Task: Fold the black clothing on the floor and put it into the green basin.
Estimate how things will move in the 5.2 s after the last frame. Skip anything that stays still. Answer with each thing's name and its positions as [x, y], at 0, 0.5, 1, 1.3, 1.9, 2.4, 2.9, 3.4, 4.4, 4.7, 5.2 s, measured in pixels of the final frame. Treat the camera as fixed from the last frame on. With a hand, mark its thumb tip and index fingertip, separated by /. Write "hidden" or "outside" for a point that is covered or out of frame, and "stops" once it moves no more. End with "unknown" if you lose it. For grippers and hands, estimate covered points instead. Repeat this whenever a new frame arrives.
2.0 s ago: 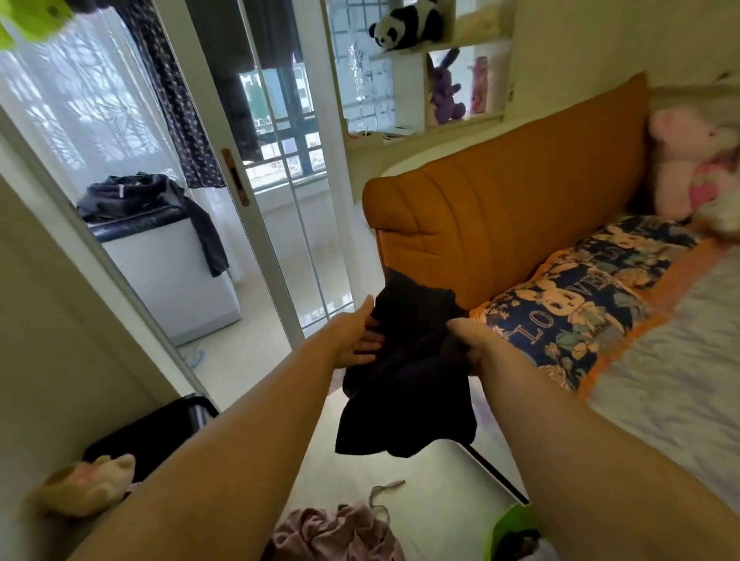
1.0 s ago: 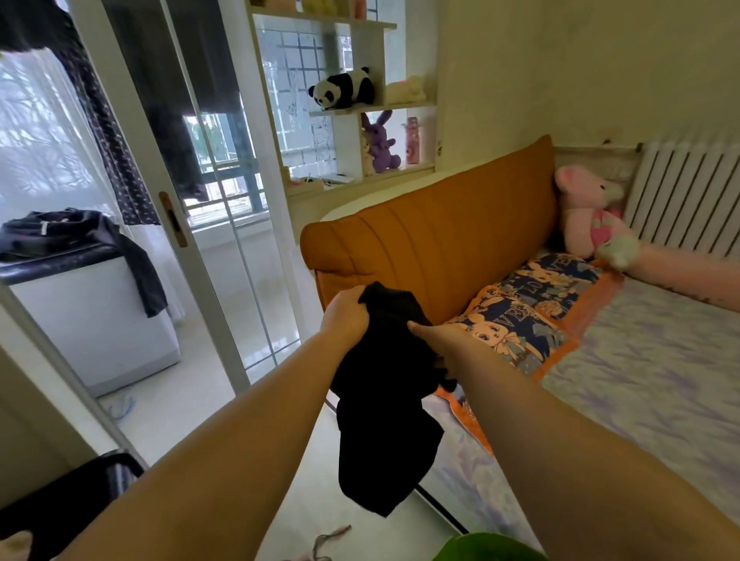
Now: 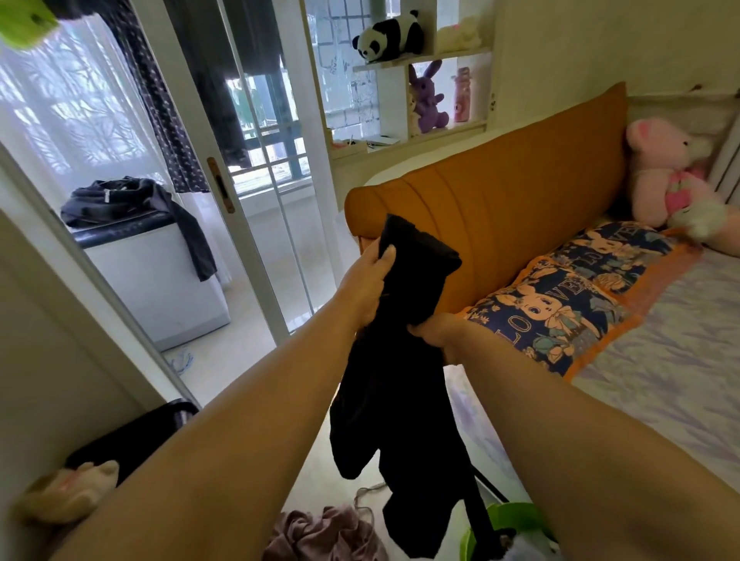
black trousers: [402, 387] [399, 365] [388, 396] [418, 388] [434, 405] [454, 368] [453, 375] [457, 397] [459, 371] [470, 416] [462, 403]
left hand: [394, 240]/[391, 239] [350, 327]/[352, 330] [410, 275]/[408, 263] [401, 335]/[392, 311] [388, 282]/[394, 294] [410, 371]/[396, 361] [384, 339]/[358, 350] [429, 312]/[428, 328] [436, 332]/[432, 337] [465, 323]/[448, 322] [428, 335]/[414, 355]
right hand: [404, 323]/[408, 333] [411, 298]/[418, 308] [389, 310]/[394, 292] [410, 273]/[407, 285] [426, 307]/[418, 304] [455, 260]/[439, 267] [500, 272]/[497, 281] [436, 325]/[431, 319] [502, 252]/[465, 282] [468, 359]/[474, 363] [462, 354]/[475, 358]

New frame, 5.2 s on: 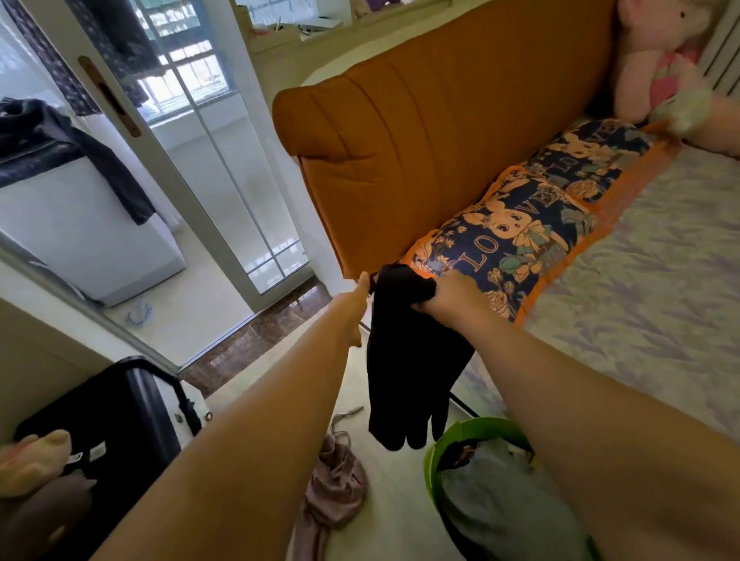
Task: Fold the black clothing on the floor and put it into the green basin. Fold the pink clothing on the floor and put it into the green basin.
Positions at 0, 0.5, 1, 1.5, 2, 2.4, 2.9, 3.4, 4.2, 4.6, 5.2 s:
black trousers: [410, 353] [442, 385] [540, 436] [516, 451] [509, 454] [500, 463] [464, 490] stops
pink drawstring trousers: [332, 486] [332, 486] [332, 486] [332, 486] [332, 486] [332, 486] [332, 486] [332, 486] [310, 457] [311, 456] [330, 427]
left hand: [371, 277]/[360, 299] [425, 322]/[453, 353] [494, 406]/[500, 417] [508, 453]/[488, 427] [481, 516]/[500, 463] [475, 518]/[496, 471] [482, 479]/[488, 463] [403, 430]/[406, 418] [335, 462]/[340, 455] [318, 475]/[323, 472] [315, 418]/[313, 417]
right hand: [412, 296]/[428, 298] [476, 324]/[465, 335] [551, 392]/[533, 402] [532, 476]/[539, 494] [498, 495]/[531, 470] [491, 506]/[521, 485] [498, 480]/[505, 466] [410, 428]/[408, 417] [331, 490]/[333, 475] [345, 478]/[339, 474] [355, 442]/[360, 438]

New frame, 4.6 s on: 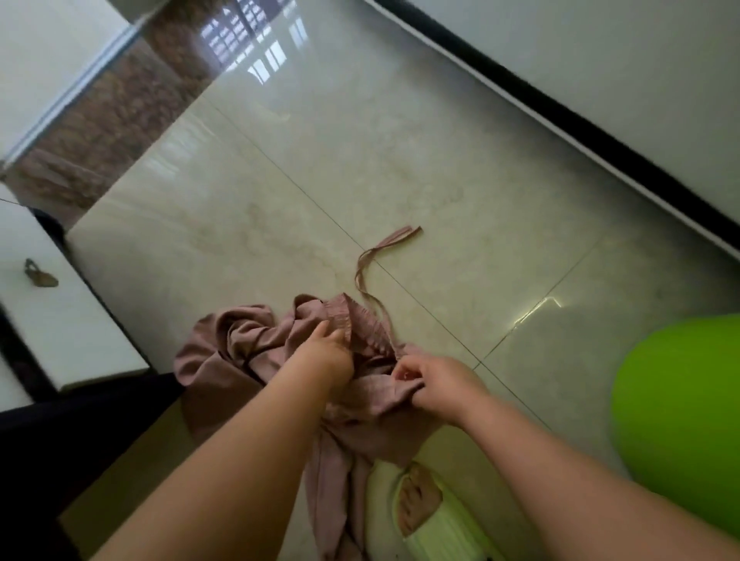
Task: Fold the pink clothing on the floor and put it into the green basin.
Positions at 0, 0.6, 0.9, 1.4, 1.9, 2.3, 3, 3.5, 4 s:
pink drawstring trousers: [318, 376] [424, 411] [521, 419] hidden hidden hidden hidden hidden hidden
left hand: [338, 383]/[347, 368] [319, 327]/[300, 302] unknown
right hand: [411, 395]/[390, 383] outside/[709, 475] unknown

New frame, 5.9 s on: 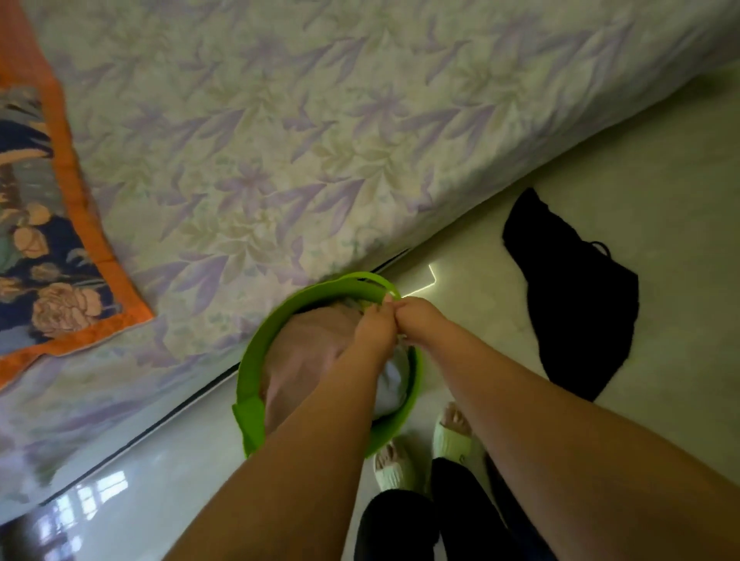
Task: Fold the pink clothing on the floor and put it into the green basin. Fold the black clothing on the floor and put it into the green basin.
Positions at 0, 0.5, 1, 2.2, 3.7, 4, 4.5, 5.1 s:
small black garment: [576, 295] [576, 295] [576, 295] [540, 317] [342, 383] [339, 391] [360, 377] [376, 370]
left hand: [390, 291]/[396, 314] [540, 298]/[539, 311] [562, 313]/[553, 317] [526, 312]/[531, 312] [336, 326]/[357, 347] [325, 349]/[326, 365] [366, 395]/[371, 356] [377, 406]/[385, 352]
right hand: [385, 307]/[377, 316] [541, 320]/[532, 310] [567, 347]/[564, 337] [524, 339]/[561, 308] [361, 364]/[347, 363] [348, 372]/[363, 371] [381, 385]/[393, 348] [381, 394]/[396, 357]

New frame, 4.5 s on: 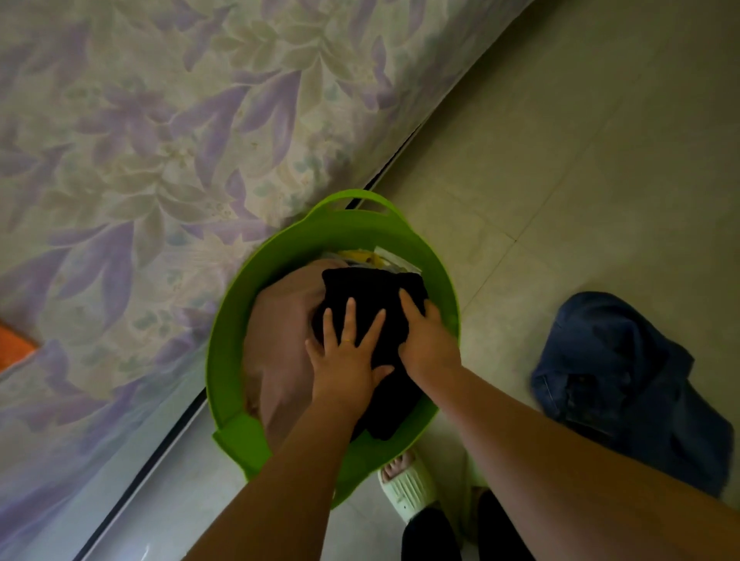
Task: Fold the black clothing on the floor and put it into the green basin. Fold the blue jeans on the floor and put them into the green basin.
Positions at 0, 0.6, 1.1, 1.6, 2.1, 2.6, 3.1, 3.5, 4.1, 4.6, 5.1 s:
small black garment: [376, 335] [384, 331] [384, 322] stops
blue jeans: [627, 387] [627, 387] [627, 387] [627, 387] [627, 387] [631, 406] [597, 342] [660, 257] outside outside outside
left hand: [393, 355]/[380, 304] [401, 375]/[386, 308] [439, 297]/[430, 295] [591, 358]/[588, 323] [576, 406]/[572, 369] [611, 395]/[595, 348] [735, 289]/[718, 283] outside unknown
right hand: [407, 336]/[403, 283] [402, 357]/[402, 308] [452, 324]/[441, 287] [591, 382]/[598, 347] [600, 416]/[592, 417] [648, 377]/[644, 364] outside [732, 252]/outside unknown

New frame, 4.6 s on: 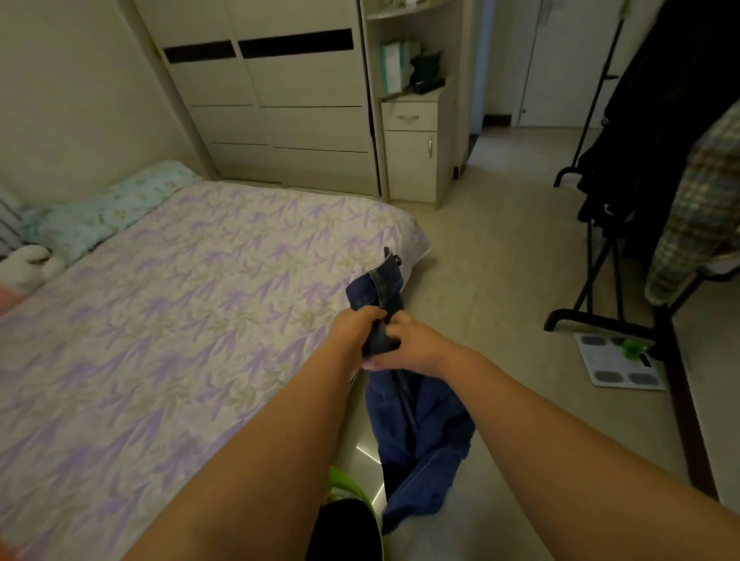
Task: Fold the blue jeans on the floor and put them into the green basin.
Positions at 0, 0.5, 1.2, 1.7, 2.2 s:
blue jeans: [410, 399] [393, 337] [384, 318] [387, 300] [384, 285]
left hand: [386, 313]/[378, 321] [370, 262]/[365, 267] [355, 257]/[344, 259] [373, 246]/[351, 256] [343, 242]/[333, 249]
right hand: [361, 362]/[373, 348] [447, 323]/[453, 289] [444, 265]/[441, 271] unknown

